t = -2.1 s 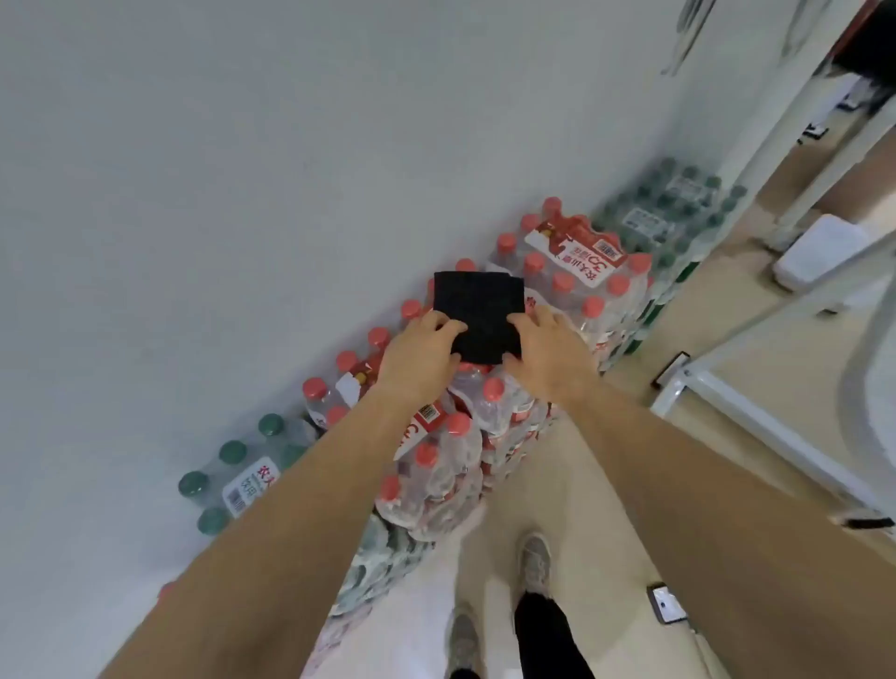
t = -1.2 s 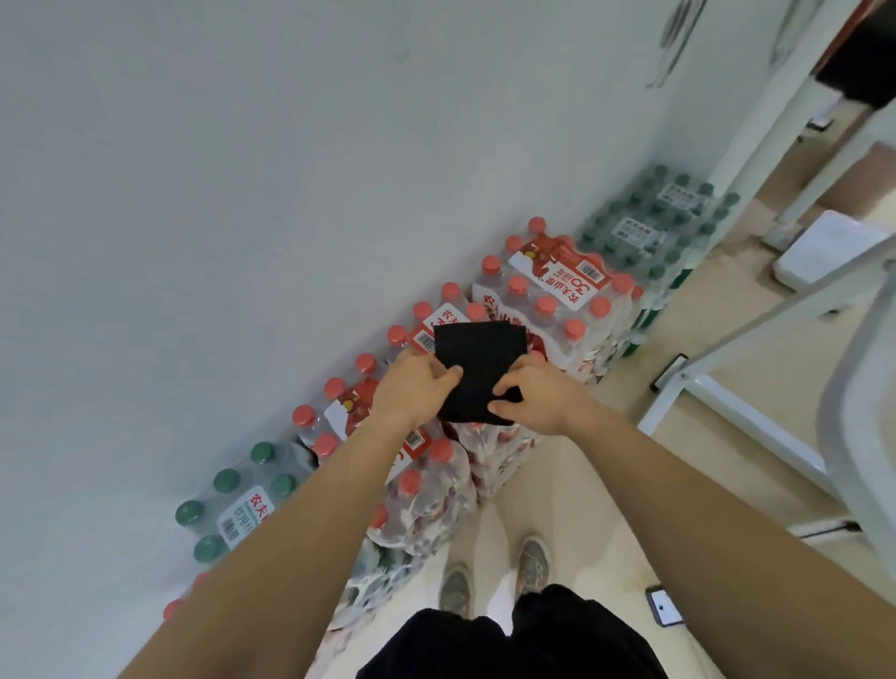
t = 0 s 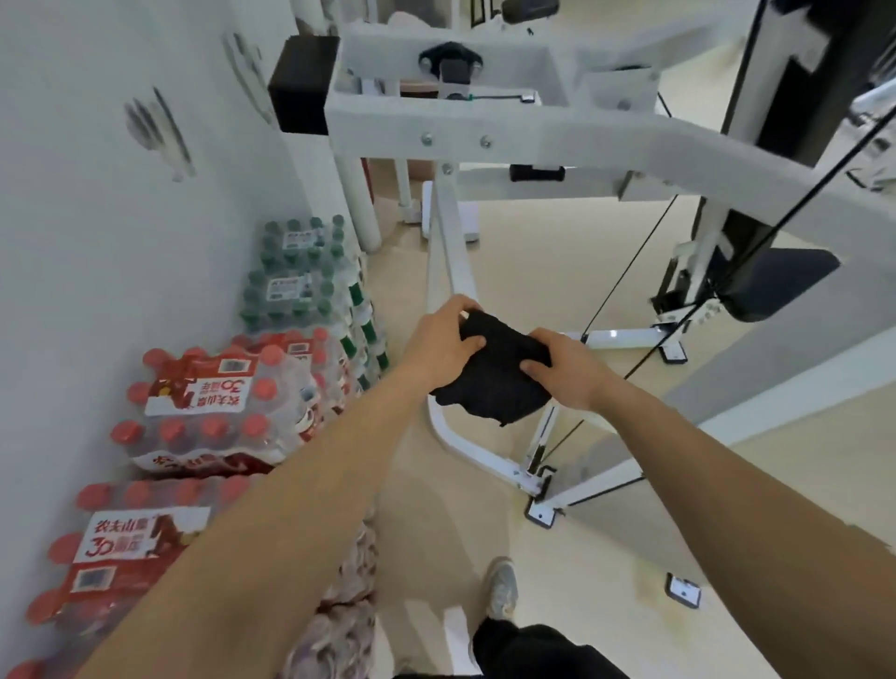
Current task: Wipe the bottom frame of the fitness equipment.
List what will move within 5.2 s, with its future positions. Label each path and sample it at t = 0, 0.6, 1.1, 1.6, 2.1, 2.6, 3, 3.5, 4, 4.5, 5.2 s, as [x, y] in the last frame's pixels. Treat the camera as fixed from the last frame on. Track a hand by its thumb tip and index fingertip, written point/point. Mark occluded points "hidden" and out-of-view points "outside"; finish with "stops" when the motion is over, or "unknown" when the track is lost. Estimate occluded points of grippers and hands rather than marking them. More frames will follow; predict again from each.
black cleaning cloth: [494, 371] [518, 398] [534, 359] [522, 363] [507, 359] [515, 371] [498, 364] [485, 347] [460, 322] [475, 340] [442, 243]
left hand: [479, 337]/[480, 314] [528, 390]/[533, 360] [521, 364]/[527, 356] [505, 378]/[505, 379] [485, 376]/[490, 353] [517, 371]/[514, 354] [490, 363]/[503, 338] [468, 337]/[484, 315] [436, 316]/[440, 306] [452, 331]/[446, 324] [415, 256]/[416, 250]
right hand: [522, 363]/[520, 357] [521, 399]/[544, 365] [529, 376]/[532, 359] [519, 379]/[527, 377] [511, 388]/[524, 349] [513, 374]/[533, 363] [494, 368]/[519, 360] [474, 348]/[499, 319] [457, 297]/[478, 295] [462, 324]/[485, 321] [444, 219]/[467, 218]

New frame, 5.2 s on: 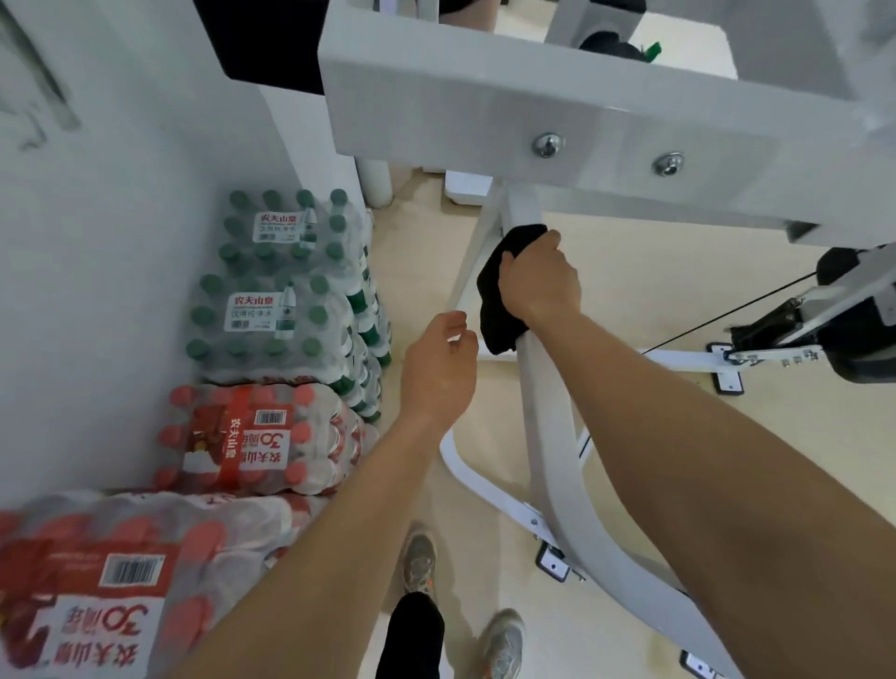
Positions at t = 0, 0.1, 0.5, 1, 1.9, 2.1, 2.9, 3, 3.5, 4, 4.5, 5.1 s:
black cleaning cloth: [501, 287] [507, 310] [513, 333] [519, 316] [524, 238] [522, 237] [525, 238] [529, 267] [562, 500] [538, 362] [576, 529] [591, 548]
left hand: [462, 332]/[463, 313] [461, 339]/[462, 322] [450, 343]/[456, 327] [499, 300]/[513, 307] [526, 225]/[523, 225] [525, 222]/[523, 217] [525, 228]/[525, 225] [529, 257]/[526, 247] [558, 495]/[537, 452] [540, 349]/[532, 324] [575, 525]/[536, 477] [588, 552]/[558, 507]
right hand: [511, 252]/[546, 249] [515, 282]/[547, 277] [516, 294]/[549, 293] [513, 276]/[542, 274] [537, 231]/[515, 223] [535, 227]/[512, 221] [536, 235]/[514, 243] [541, 262]/[520, 261] [572, 496]/[554, 459] [556, 351]/[538, 359] [589, 518]/[572, 519] [603, 533]/[600, 552]

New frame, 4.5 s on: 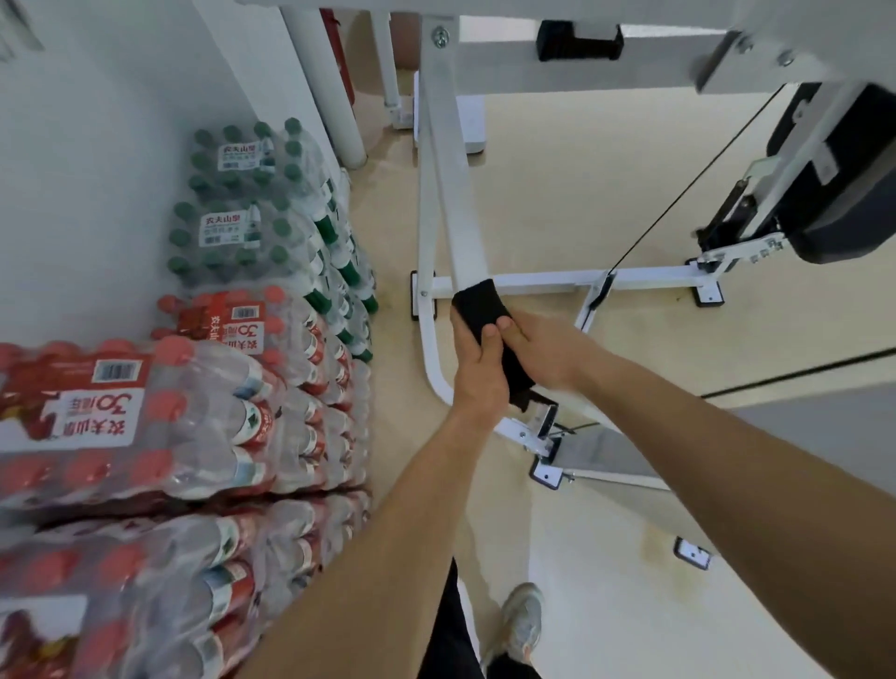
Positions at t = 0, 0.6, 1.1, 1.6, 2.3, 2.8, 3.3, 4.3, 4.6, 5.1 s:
black cleaning cloth: [493, 333] [507, 347] [579, 395] [625, 420] [680, 439] [671, 431] [633, 418] [590, 435] [644, 468] [657, 568]
left hand: [488, 325]/[458, 299] [500, 345]/[480, 324] [585, 405]/[520, 381] [606, 405]/[610, 386] [715, 427]/[719, 438] [682, 407]/[665, 424] [638, 394]/[621, 418] [597, 382]/[604, 385] [625, 429]/[626, 419] [615, 581]/[643, 535]
right hand: [496, 314]/[493, 332] [513, 328]/[515, 351] [603, 381]/[600, 380] [649, 418]/[645, 382] [691, 451]/[685, 433] [676, 442]/[641, 423] [640, 422]/[614, 423] [620, 442]/[615, 459] [665, 495]/[662, 532] [660, 630]/[668, 623]

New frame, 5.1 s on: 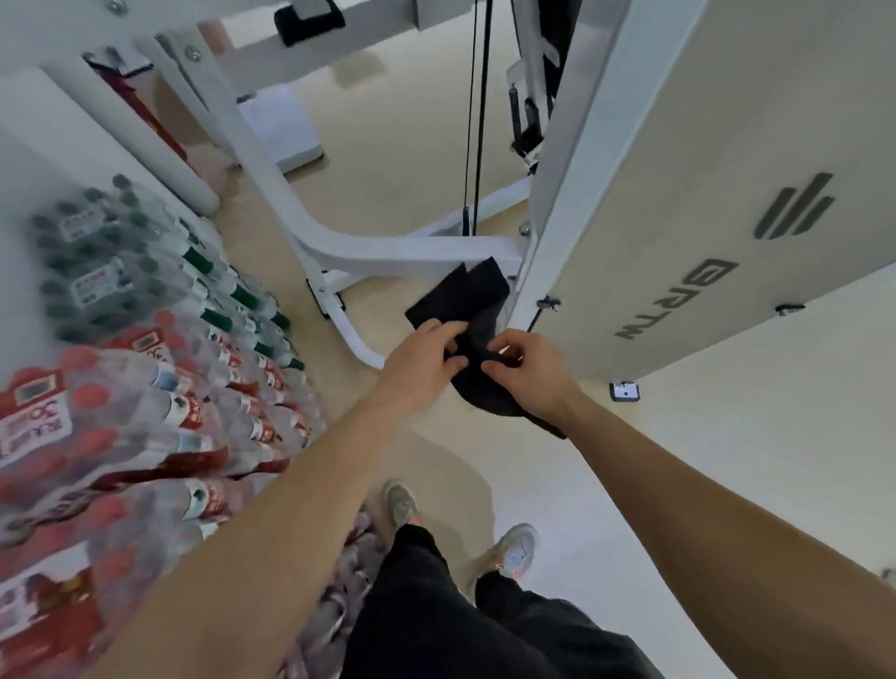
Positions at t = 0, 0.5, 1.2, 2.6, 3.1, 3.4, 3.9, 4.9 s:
black cleaning cloth: [476, 333] [424, 426] [398, 400] [388, 368] [426, 372] [432, 371] [425, 373] [368, 363]
left hand: [463, 361]/[469, 325] [409, 426]/[407, 426] [381, 400]/[381, 406] [376, 363]/[375, 375] [428, 368]/[416, 378] [434, 369]/[426, 376] [428, 369]/[417, 376] [361, 359]/[359, 357]
right hand: [485, 363]/[487, 356] [436, 411]/[427, 408] [398, 393]/[402, 385] [381, 358]/[393, 363] [426, 361]/[428, 362] [424, 361]/[431, 363] [420, 360]/[428, 362] [363, 351]/[370, 359]

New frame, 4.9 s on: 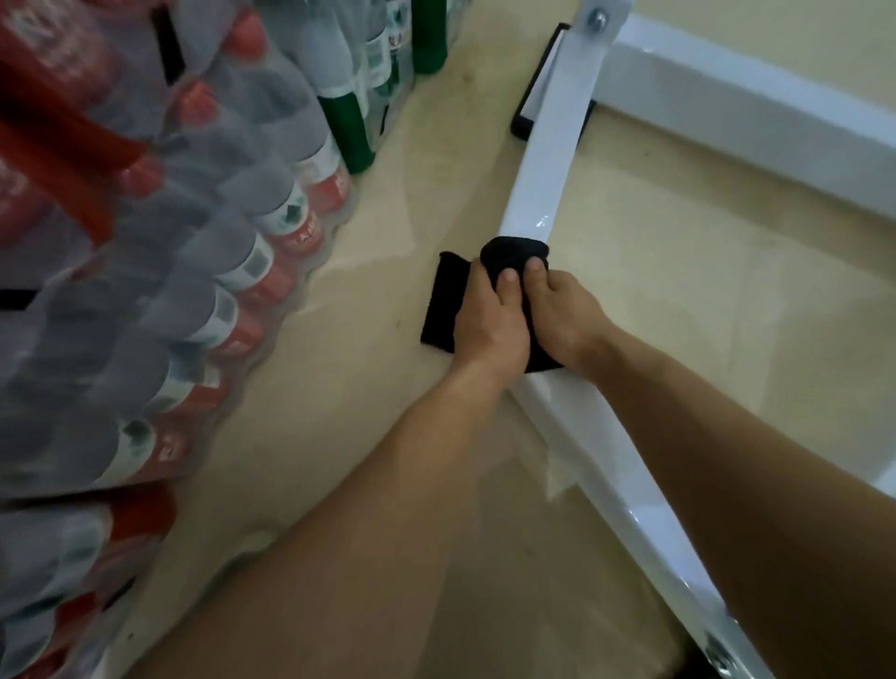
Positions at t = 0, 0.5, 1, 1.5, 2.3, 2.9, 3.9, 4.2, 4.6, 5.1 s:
black cleaning cloth: [504, 298] [547, 157] [536, 182] [516, 367] [533, 193] [564, 110] [547, 147] [519, 217] [512, 348] [638, 518]
left hand: [505, 270]/[500, 263] [546, 123]/[539, 143] [532, 157]/[528, 162] [538, 354]/[481, 329] [544, 150]/[538, 149] [568, 64]/[559, 87] [549, 119]/[549, 116] [521, 194]/[521, 181] [517, 326]/[487, 302] [657, 521]/[602, 479]
right hand: [530, 257]/[516, 298] [578, 113]/[563, 150] [566, 151]/[553, 180] [558, 331]/[546, 362] [569, 143]/[558, 180] [584, 62]/[591, 75] [573, 110]/[555, 138] [545, 177]/[537, 204] [542, 318]/[533, 329] [675, 490]/[641, 466]

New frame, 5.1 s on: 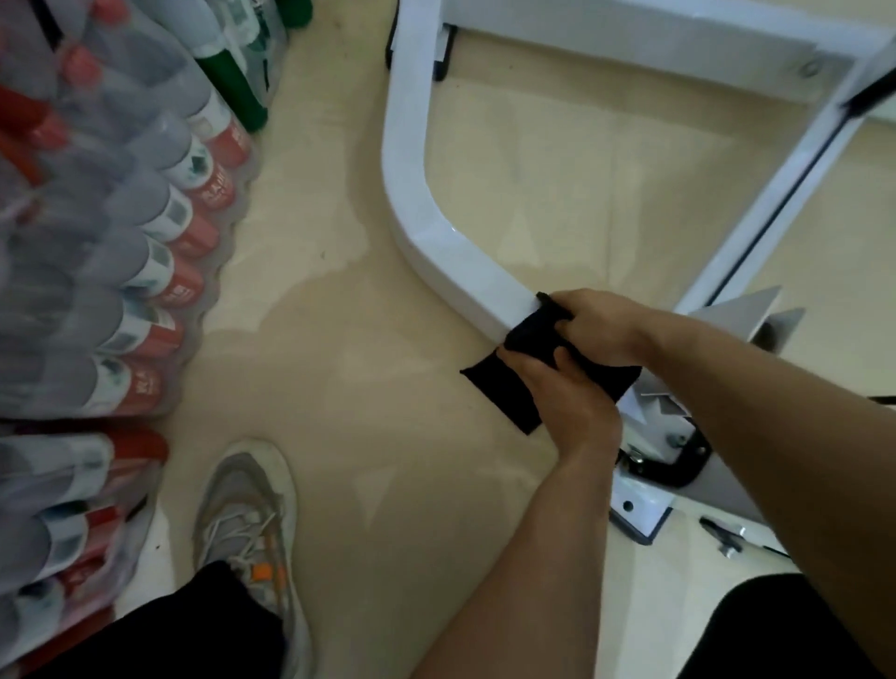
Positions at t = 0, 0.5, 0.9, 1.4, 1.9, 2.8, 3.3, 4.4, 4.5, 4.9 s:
black cleaning cloth: [543, 354] [512, 322] [530, 332] [534, 305] [505, 289] [572, 361] [591, 380] [585, 373] [584, 367] [595, 365]
left hand: [554, 350]/[514, 335] [508, 331]/[461, 291] [485, 335]/[476, 283] [517, 247]/[522, 233] [520, 288]/[516, 264] [611, 390]/[620, 346] [567, 414]/[598, 376] [577, 396]/[596, 359] [577, 399]/[596, 355] [583, 412]/[613, 370]
right hand: [563, 323]/[541, 317] [537, 301]/[533, 301] [540, 331]/[560, 297] [583, 287]/[585, 282] [511, 336]/[557, 290] [553, 482]/[612, 430] [589, 471]/[662, 431] [572, 475]/[628, 422] [570, 462]/[626, 415] [601, 469]/[646, 428]

